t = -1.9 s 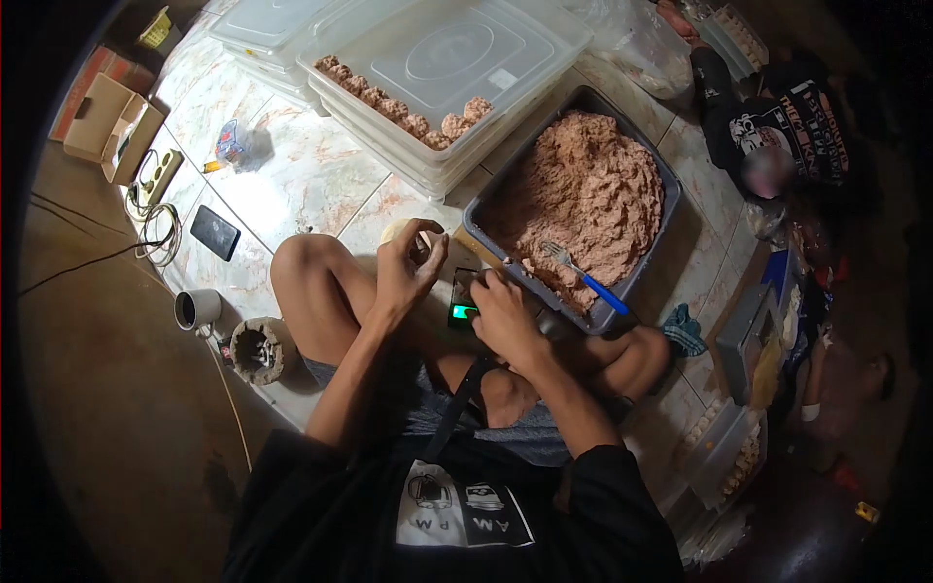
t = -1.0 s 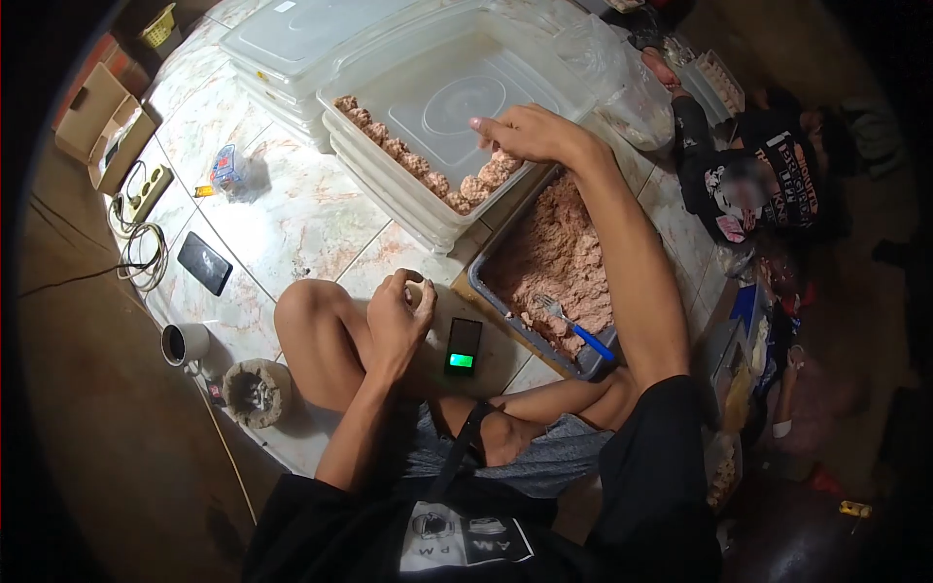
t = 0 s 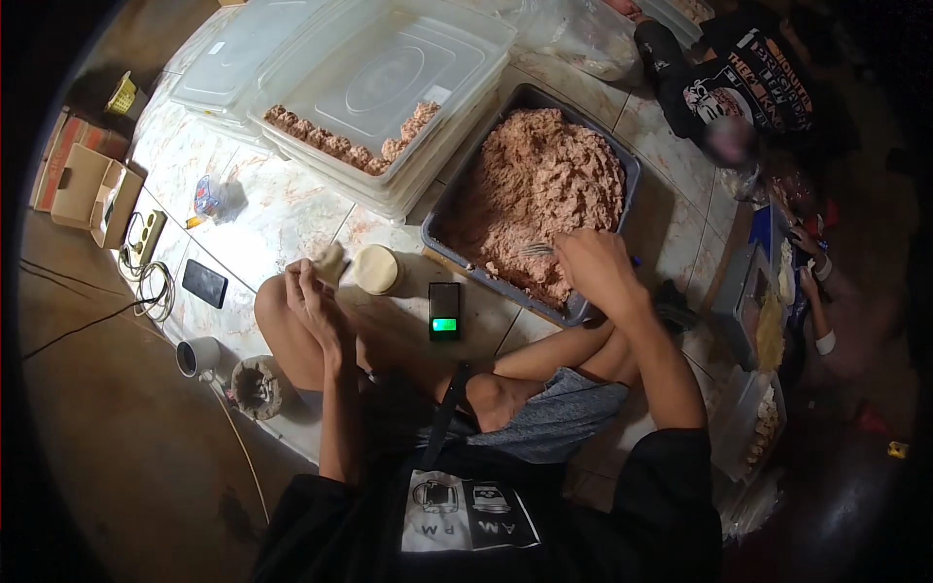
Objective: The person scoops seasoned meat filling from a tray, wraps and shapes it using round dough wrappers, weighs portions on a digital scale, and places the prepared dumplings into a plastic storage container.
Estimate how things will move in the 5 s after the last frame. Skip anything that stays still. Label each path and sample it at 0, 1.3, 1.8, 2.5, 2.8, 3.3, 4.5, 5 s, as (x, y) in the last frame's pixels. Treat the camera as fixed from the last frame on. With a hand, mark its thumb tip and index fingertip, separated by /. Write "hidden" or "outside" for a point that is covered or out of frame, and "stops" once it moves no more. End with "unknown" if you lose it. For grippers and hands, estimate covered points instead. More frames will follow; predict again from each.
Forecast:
blue-handled fork: (569, 254) (582, 262) (569, 252) (571, 257) (571, 256) (598, 257) (539, 271) (533, 262)
meat dumpling in round wrapper: (329, 265) hidden hidden hidden hidden (436, 277) (469, 257) (451, 279)
left hand: (312, 258)/(322, 254) (442, 315)/(418, 311) (441, 301)/(412, 297) (431, 306)/(425, 313) (434, 312)/(420, 309) (432, 252)/(445, 258) (439, 227)/(483, 229) (426, 260)/(440, 259)
right hand: (563, 252)/(568, 252) (579, 259)/(579, 262) (554, 254)/(551, 255) (552, 251)/(557, 252) (561, 255)/(560, 257) (580, 261)/(582, 263) (541, 275)/(542, 261) (532, 260)/(537, 261)

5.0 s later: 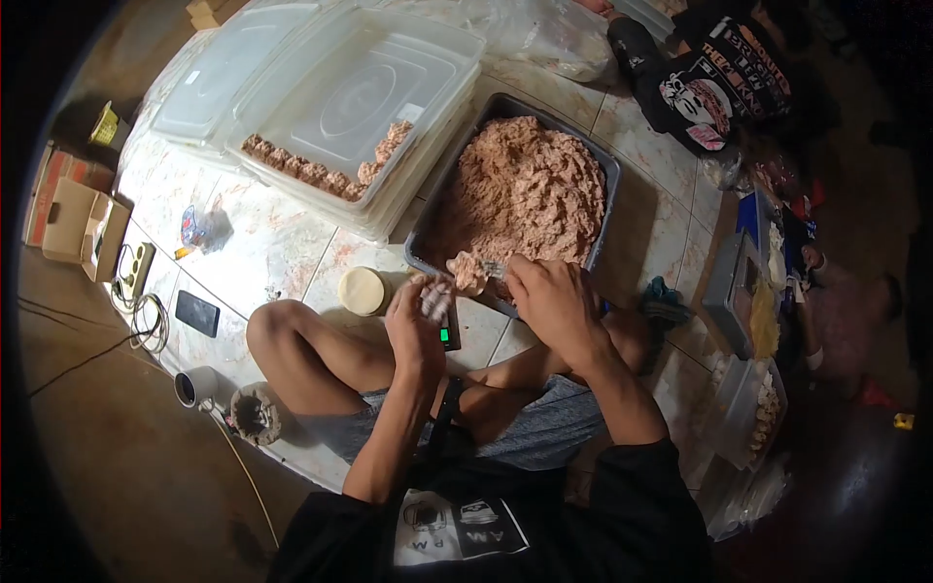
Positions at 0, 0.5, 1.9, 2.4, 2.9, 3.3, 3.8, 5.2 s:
blue-handled fork: (516, 274) (528, 279) (515, 303) (473, 314) (493, 278) (555, 290) (521, 314) (524, 325)
meat dumpling in round wrapper: (436, 297) (465, 275) (432, 280) (413, 297) (466, 315) (460, 289) (456, 306) (458, 296)
left hand: (410, 280)/(424, 278) (491, 293)/(500, 286) (377, 262)/(444, 248) (359, 267)/(427, 262) (419, 270)/(486, 275) (477, 303)/(462, 267) (481, 321)/(469, 290) (501, 329)/(468, 302)
right hand: (514, 274)/(519, 274) (531, 286)/(536, 278) (514, 315)/(522, 314) (476, 314)/(481, 311) (479, 298)/(489, 305) (540, 290)/(538, 295) (538, 319)/(529, 310) (538, 322)/(532, 324)

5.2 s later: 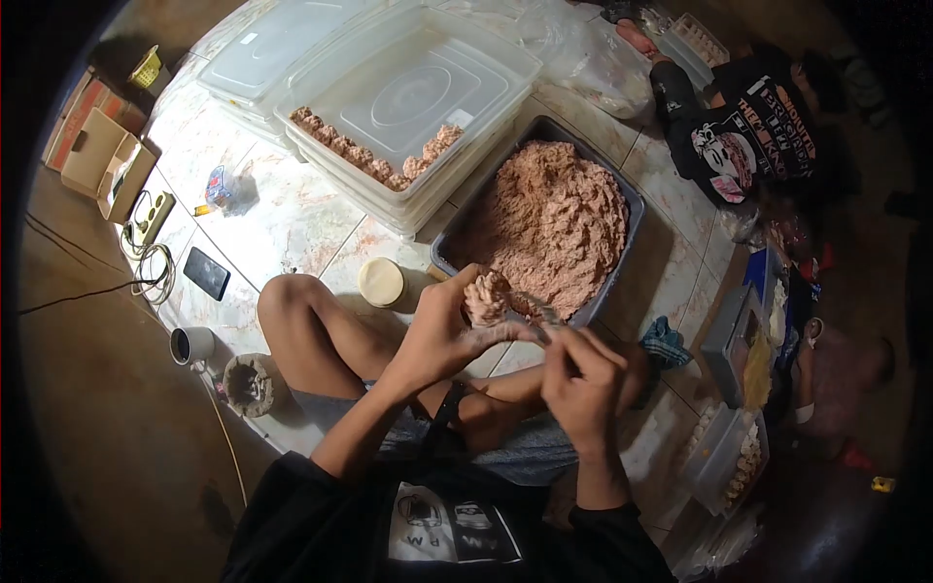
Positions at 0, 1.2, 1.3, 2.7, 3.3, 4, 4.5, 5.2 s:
blue-handled fork: (545, 335) (530, 329) (546, 324) (544, 334) (536, 351) (544, 295) (515, 345) (579, 305)
meat dumpling in round wrapper: (487, 299) (489, 300) (479, 291) (468, 295) (506, 327) (436, 308) (476, 318) (394, 311)
left hand: (522, 337)/(496, 306) (484, 309)/(485, 289) (487, 301)/(477, 287) (501, 288)/(479, 279) (510, 327)/(497, 305) (489, 328)/(462, 302) (480, 329)/(478, 310) (432, 310)/(414, 303)
right hand: (558, 334)/(553, 335) (529, 328)/(536, 337) (549, 322)/(554, 334) (544, 328)/(555, 332) (543, 347)/(555, 353) (543, 283)/(544, 283) (512, 350)/(524, 350) (568, 297)/(569, 300)

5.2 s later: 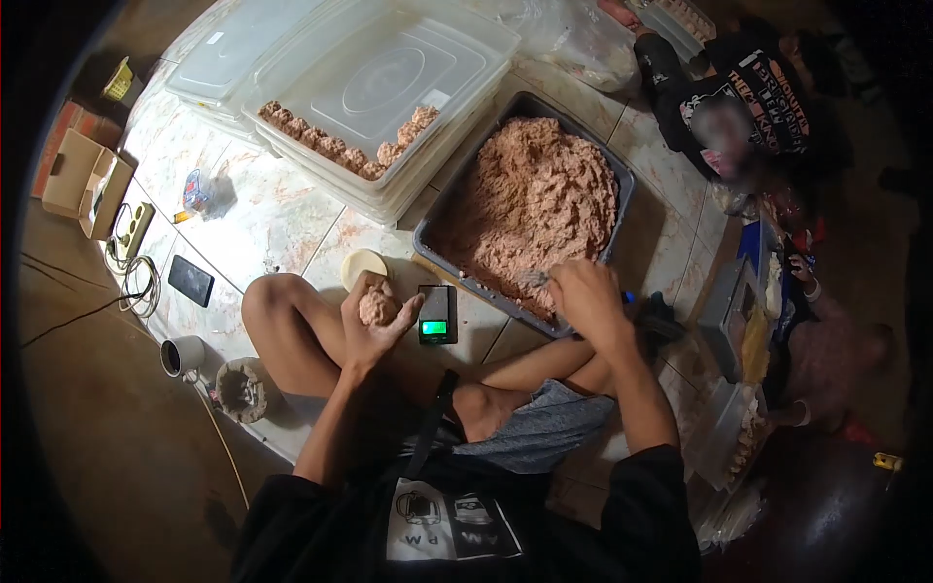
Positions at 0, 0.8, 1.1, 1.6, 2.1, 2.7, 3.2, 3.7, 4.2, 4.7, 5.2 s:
blue-handled fork: (571, 287) (554, 277) (533, 265) (529, 231) (517, 256) (479, 309) (464, 312) (527, 278) (511, 330) (515, 315) (523, 321)
meat dumpling in round wrapper: (378, 306) (432, 301) (427, 304) (423, 303) (423, 303) hidden hidden hidden hidden hidden hidden
meat dumpling in round wrapper: hidden hidden hidden (366, 265) (338, 262) (443, 289) (429, 298) (464, 317) (478, 306) (445, 276) (461, 292)
left hand: (418, 301)/(398, 295) (429, 316)/(436, 287) (433, 319)/(430, 286) (382, 276)/(374, 266) (298, 245)/(336, 232) (388, 242)/(459, 265) (379, 253)/(454, 277) (422, 272)/(460, 277) (488, 329)/(474, 287) (498, 301)/(464, 255) (493, 320)/(467, 292)
right hand: (560, 279)/(561, 282) (526, 282)/(529, 281) (509, 267)/(509, 268) (495, 233)/(501, 234) (506, 258)/(508, 246) (480, 322)/(488, 318) (460, 317)/(464, 314) (492, 297)/(501, 307) (498, 331)/(496, 311) (534, 331)/(534, 308) (533, 323)/(533, 323)

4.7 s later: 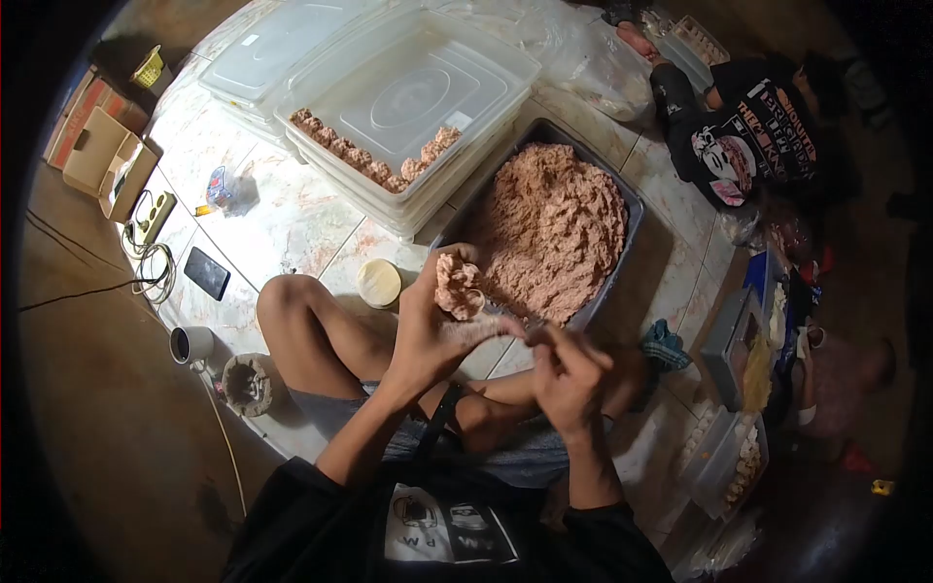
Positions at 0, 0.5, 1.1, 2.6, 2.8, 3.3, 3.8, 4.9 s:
blue-handled fork: (522, 328) (531, 332) (521, 364) (510, 350) (500, 361) (557, 271) (523, 342) (544, 292)
meat dumpling in round wrapper: (459, 286) (472, 303) (479, 324) (476, 309) (472, 313) (479, 301) (457, 310) (371, 336)
left hand: (507, 312)/(478, 267) (501, 331)/(478, 303) (522, 363)/(495, 329) (489, 303)/(468, 304) (487, 294)/(466, 302) (502, 328)/(488, 286) (468, 324)/(459, 308) (413, 317)/(392, 326)
right hand: (539, 345)/(540, 322) (538, 336)/(538, 336) (514, 374)/(509, 364) (518, 355)/(522, 348) (504, 370)/(507, 359) (554, 269)/(556, 271) (519, 345)/(531, 347) (487, 290)/(494, 275)

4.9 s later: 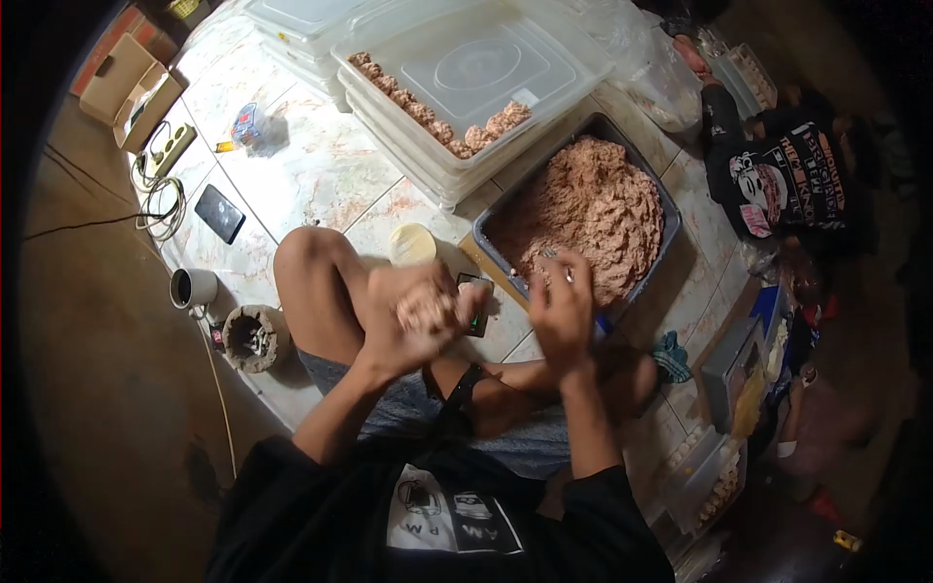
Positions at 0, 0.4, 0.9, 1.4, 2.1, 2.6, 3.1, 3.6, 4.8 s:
blue-handled fork: (576, 286) (575, 287) (575, 287) (575, 287) (575, 287) (575, 287) (575, 287) (575, 287) (560, 246)
meat dumpling in round wrapper: hidden hidden (465, 93) (460, 121) stops
meat dumpling in round wrapper: (424, 309) (427, 327) (486, 277) (477, 285) (480, 295) (471, 291) (471, 74) (438, 102) (438, 102)
round dough wrapper: hidden hidden hidden hidden hidden (416, 238) (417, 238) (373, 230) (461, 252)
left hand: (467, 294)/(445, 301) (469, 312)/(437, 322) (489, 290)/(493, 265) (473, 295)/(484, 282) (438, 256)/(434, 235) (429, 256)/(421, 249) (422, 244)/(416, 242) (351, 204)/(380, 202) (488, 247)/(486, 253)
right hand: (535, 276)/(544, 262) (458, 306)/(452, 286) (450, 93)/(454, 90) (476, 130)/(486, 106) (518, 342)/(520, 329) (471, 311)/(468, 288) (428, 68)/(459, 67) (446, 71)/(463, 57) (554, 247)/(552, 242)

